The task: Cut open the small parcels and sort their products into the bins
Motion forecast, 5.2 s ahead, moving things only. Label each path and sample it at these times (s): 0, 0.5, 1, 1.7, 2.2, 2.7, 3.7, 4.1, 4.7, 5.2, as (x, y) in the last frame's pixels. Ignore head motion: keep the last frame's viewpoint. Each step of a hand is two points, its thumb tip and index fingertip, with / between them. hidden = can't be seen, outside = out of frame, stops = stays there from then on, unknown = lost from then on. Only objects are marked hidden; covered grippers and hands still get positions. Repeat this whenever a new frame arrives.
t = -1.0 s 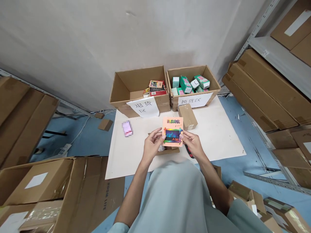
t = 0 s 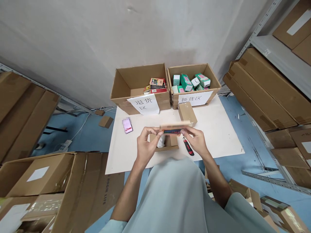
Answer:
flat orange product box: (174, 127) (174, 130) (172, 139) (159, 82) stops
open small cardboard box with white packing: (165, 142) (165, 142) (165, 142) (165, 142) (163, 140) (164, 140) outside hidden hidden hidden
left hand: (162, 132)/(157, 135) (162, 131)/(162, 130) (160, 134)/(163, 138) (143, 105)/(137, 93) (154, 145)/(150, 143) (158, 147)/(154, 143) outside/(239, 229) unknown
right hand: (181, 131)/(178, 126) (180, 130)/(179, 133) (182, 129)/(177, 136) (165, 106)/(167, 96) (175, 144)/(178, 140) (172, 147)/(177, 144) outside unknown

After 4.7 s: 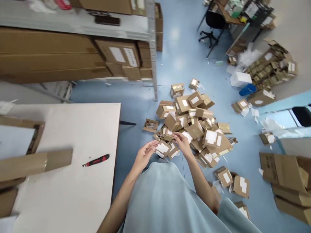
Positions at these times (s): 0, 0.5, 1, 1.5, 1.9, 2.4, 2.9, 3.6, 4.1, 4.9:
small taped cardboard parcel: (36, 164) (36, 164) (36, 164) (40, 164) (51, 161) (51, 176) (77, 208) (86, 205) (86, 200) (78, 208)
left hand: (157, 146)/(158, 142) (70, 201)/(81, 187) outside (7, 220)/(17, 211) (13, 181)/outside (19, 205)/outside (70, 232)/outside outside (88, 230)/(90, 222) outside

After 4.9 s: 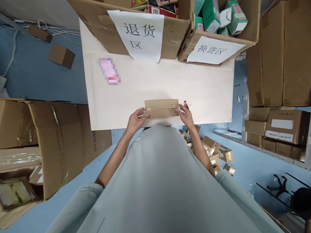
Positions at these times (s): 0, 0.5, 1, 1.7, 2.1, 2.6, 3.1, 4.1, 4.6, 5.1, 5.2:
small taped cardboard parcel: (162, 108) (167, 106) (173, 104) (159, 106) (162, 106) (169, 111) (171, 108) stops
red and black utility knife: (186, 106) (186, 106) (186, 106) (186, 106) (186, 106) (186, 106) (187, 107) (167, 110) (165, 109) (176, 106) (181, 105)
left hand: (148, 114)/(145, 107) (157, 117)/(156, 109) (172, 118)/(171, 107) (145, 114)/(139, 110) (146, 113)/(142, 112) (154, 118)/(151, 117) (157, 113)/(154, 109) (160, 113)/(160, 108) stops
right hand: (176, 108)/(177, 103) (180, 108)/(179, 103) (186, 107)/(184, 103) (159, 122)/(156, 112) (173, 105)/(173, 99) (182, 110)/(181, 109) (185, 112)/(188, 108) (168, 111)/(164, 107) (172, 109)/(163, 106) (182, 107)/(174, 104) (188, 106)/(180, 102)

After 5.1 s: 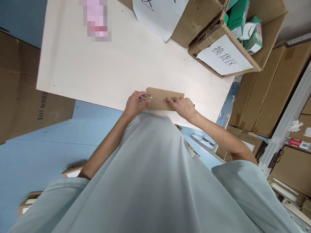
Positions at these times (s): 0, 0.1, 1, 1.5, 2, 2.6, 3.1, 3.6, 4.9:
small taped cardboard parcel: (165, 100) (165, 100) (162, 99) (148, 96) (163, 97) (165, 96) (166, 96) (165, 97) (163, 98)
red and black utility knife: (170, 101) (176, 101) (190, 104) (179, 103) (184, 99) (168, 104) (165, 102) (166, 110) (197, 104)
left hand: (150, 101)/(150, 95) (150, 101)/(150, 95) (146, 99)/(146, 93) (124, 97)/(125, 90) (146, 98)/(145, 90) (157, 92)/(154, 90) (159, 91)/(154, 90) (158, 92)/(153, 90) (174, 101)/(177, 100)
right hand: (177, 104)/(169, 98) (183, 106)/(175, 99) (184, 104)/(181, 102) (163, 102)/(157, 95) (170, 101)/(167, 95) (157, 109)/(154, 101) (155, 109)/(155, 105) (161, 118)/(156, 112) (180, 109)/(178, 102)

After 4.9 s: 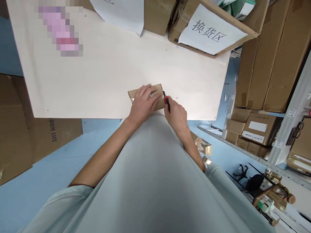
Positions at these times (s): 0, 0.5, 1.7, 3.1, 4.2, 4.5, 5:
small taped cardboard parcel: (147, 98) (146, 97) (140, 103) (153, 101) stops
red and black utility knife: (167, 102) (165, 101) (171, 109) (172, 101) (140, 101) (144, 102) (167, 100)
left hand: (160, 98)/(163, 96) (159, 98)/(163, 96) (146, 105)/(149, 96) (138, 105)/(135, 95) stops
right hand: (168, 105)/(166, 98) (165, 110)/(168, 98) (169, 113)/(170, 104) (171, 103)/(169, 100) (146, 101)/(143, 100) (151, 103)/(147, 100) (174, 101)/(169, 100)

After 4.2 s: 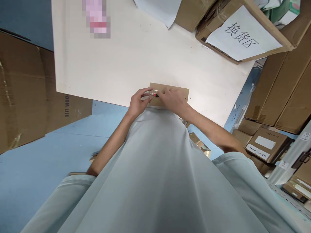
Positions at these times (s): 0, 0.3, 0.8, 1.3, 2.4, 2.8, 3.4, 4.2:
small taped cardboard parcel: (169, 96) (169, 96) (168, 96) (168, 97) (167, 96) (167, 96) (162, 96) (171, 93)
red and black utility knife: (157, 95) (160, 96) (182, 99) (168, 99) (189, 101) (192, 102) (197, 99) (188, 97)
left hand: (153, 97)/(152, 88) (153, 98)/(152, 89) (153, 98)/(152, 89) (151, 99)/(152, 91) (152, 97)/(151, 89) (152, 97)/(152, 89) (146, 96)/(144, 88) (152, 89)/(153, 84)
right hand: (163, 96)/(160, 94) (168, 99)/(164, 94) (190, 101)/(184, 98) (170, 101)/(167, 98) (198, 105)/(192, 101) (202, 105)/(195, 102) (196, 97)/(194, 99) (188, 98)/(185, 94)

